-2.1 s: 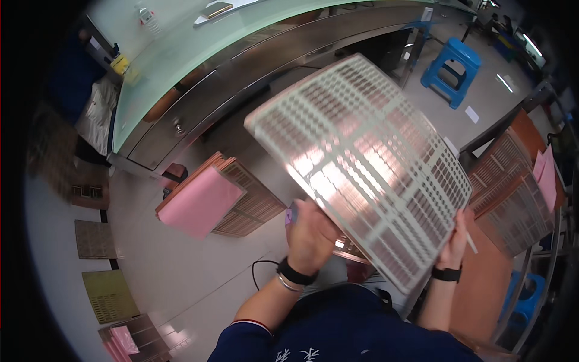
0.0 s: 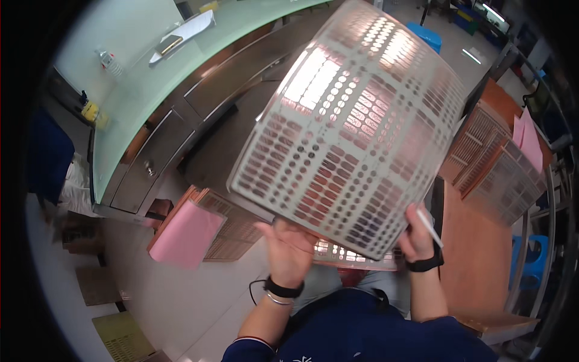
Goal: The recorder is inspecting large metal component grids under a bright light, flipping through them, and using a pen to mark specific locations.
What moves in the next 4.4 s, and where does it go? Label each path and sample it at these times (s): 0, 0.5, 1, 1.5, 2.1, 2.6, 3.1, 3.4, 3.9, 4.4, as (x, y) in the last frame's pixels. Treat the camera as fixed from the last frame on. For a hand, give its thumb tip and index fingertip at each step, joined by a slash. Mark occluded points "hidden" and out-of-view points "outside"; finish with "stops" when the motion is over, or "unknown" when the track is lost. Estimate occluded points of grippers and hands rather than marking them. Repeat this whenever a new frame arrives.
copper-patterned grid panel: (348, 131) (351, 176) (343, 196) (385, 214) (384, 205) (379, 207) (369, 205) (368, 170) (462, 145) (505, 234)
white pen: (429, 227) (484, 224) (466, 225) hidden hidden hidden (473, 221) (445, 239) (501, 247) hidden
left hand: (258, 223)/(292, 200) (261, 218)/(269, 211) (241, 223)/(251, 219) (270, 212)/(269, 200) (285, 219)/(286, 198) (282, 222)/(283, 202) (273, 222)/(273, 205) (271, 213)/(264, 198) (321, 205)/(325, 173) (352, 193)/(368, 154)
right hand: (411, 205)/(402, 189) (475, 192)/(467, 179) (451, 199)/(444, 190) (476, 175)/(460, 166) (467, 182)/(446, 167) (467, 192)/(447, 175) (465, 196)/(446, 179) (442, 207)/(418, 185) (501, 203)/(499, 184) (522, 248)/(522, 244)

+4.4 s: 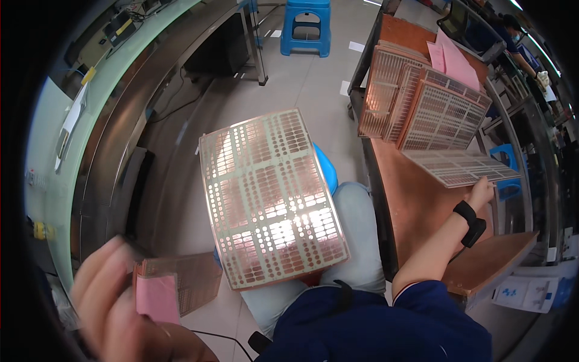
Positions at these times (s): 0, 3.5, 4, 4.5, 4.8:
copper-patterned grid panel: (460, 167) (432, 124) stops
white pen: hidden hidden hidden (430, 169) (341, 230)

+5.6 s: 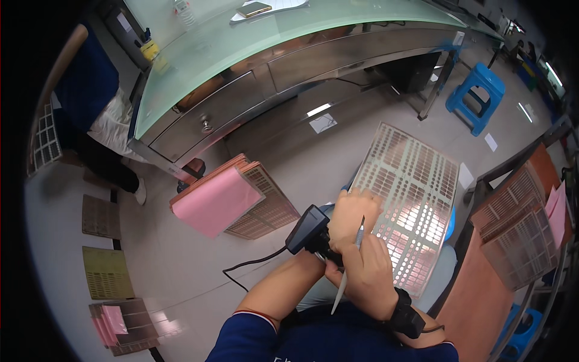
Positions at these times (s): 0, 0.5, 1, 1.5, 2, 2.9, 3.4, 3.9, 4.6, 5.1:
copper-patterned grid panel: (407, 206) (407, 206) (407, 206) (407, 206) (407, 206) (402, 208) (415, 209) (421, 202) (432, 197) (440, 243)
white pen: (348, 267) (345, 293) (348, 314) (349, 308) (426, 276) (448, 267) (476, 276) (479, 272) (483, 277) hidden
left hand: (377, 210)/(372, 205) (381, 165)/(390, 163) (285, 113)/(291, 107) (336, 123)/(357, 132) (332, 201)/(336, 206) (343, 214)/(347, 221) (341, 220)/(343, 220) (348, 237)/(347, 234) (328, 194)/(339, 191) (364, 188)/(362, 179)
right hand: (333, 261)/(339, 244) (324, 286)/(321, 274) (326, 308)/(313, 310) (330, 305)/(320, 299) (433, 250)/(436, 238) (443, 250)/(451, 238) (471, 255)/(474, 235) (479, 248)/(478, 235) (486, 242)/(482, 233) (516, 224)/(511, 206)

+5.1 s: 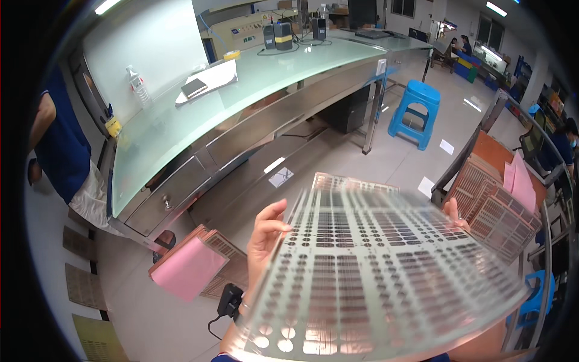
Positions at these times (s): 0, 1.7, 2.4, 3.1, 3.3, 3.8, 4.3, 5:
copper-patterned grid panel: (371, 262) (367, 236) (341, 231) (348, 238) (341, 232) (363, 242) (375, 245) (373, 248)
white pen: hidden (455, 256) (470, 264) (452, 265) (452, 266) hidden hidden hidden
left hand: (291, 236)/(287, 228) (271, 241)/(292, 229) (248, 257)/(258, 249) (243, 257)/(252, 253) (231, 256)/(239, 252) (274, 260)/(267, 239) (266, 265)/(274, 256) (265, 266)/(271, 257)
right hand: (459, 219)/(446, 206) (434, 231)/(423, 222) (460, 237)/(441, 229) (435, 238)/(420, 236) (438, 241)/(429, 237) (463, 230)/(448, 211) (460, 222)/(440, 204) (454, 238)/(434, 222)

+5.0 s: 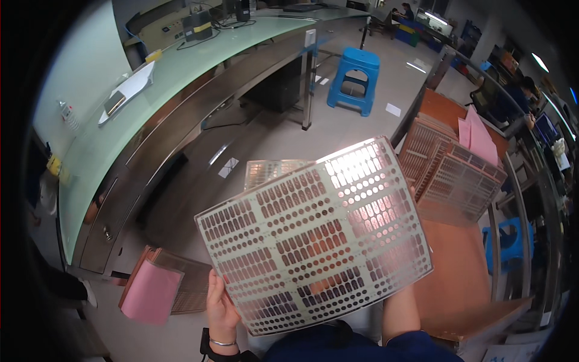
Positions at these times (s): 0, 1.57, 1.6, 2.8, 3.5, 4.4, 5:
copper-patterned grid panel: (315, 243) (460, 212) (460, 207) (457, 191) stops
copper-patterned grid panel: (271, 171) (306, 228) (305, 228) (299, 231) (311, 230) (297, 199) (287, 236)
white pen: hidden hidden hidden (363, 228) hidden (394, 236) (426, 235)
left hand: (215, 277)/(219, 265) (239, 257)/(243, 246) (240, 256)/(245, 246) (245, 264)/(243, 261) (263, 256)/(266, 246) (221, 268)/(238, 249) (197, 272)/(206, 264)
right hand: (413, 209)/(388, 195) (475, 211)/(473, 215) (468, 205)/(472, 210) (365, 218)/(370, 201) (367, 209)/(366, 198) (375, 212)/(367, 200) (403, 213)/(390, 205)

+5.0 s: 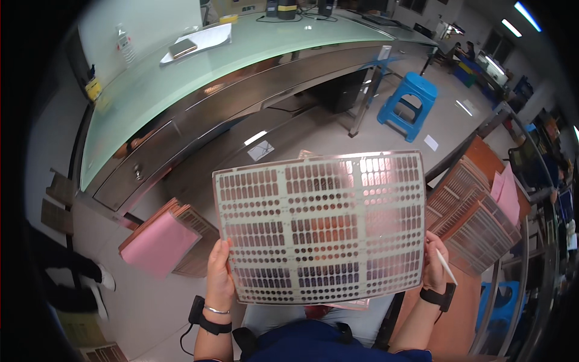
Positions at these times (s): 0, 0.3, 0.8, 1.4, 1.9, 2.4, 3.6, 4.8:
copper-patterned grid panel: (324, 231) (325, 226) (336, 228) (314, 235) (296, 237) (307, 235) (297, 220) (306, 245)
white pen: (445, 266) (442, 266) (446, 272) hidden hidden hidden (393, 297) (395, 285)
left hand: (224, 240)/(235, 235) (215, 236)/(225, 234) (221, 231)/(227, 226) (243, 235)/(250, 232) (253, 244)/(255, 234) (235, 252)/(241, 238) (261, 282)/(270, 265) (240, 274)/(248, 260)
right hand: (433, 241)/(422, 231) (429, 242)/(422, 237) (438, 244)/(432, 237) (419, 242)/(418, 233) (396, 230)/(397, 227) (429, 233)/(424, 226) (378, 275)/(373, 256) (374, 265)/(364, 249)

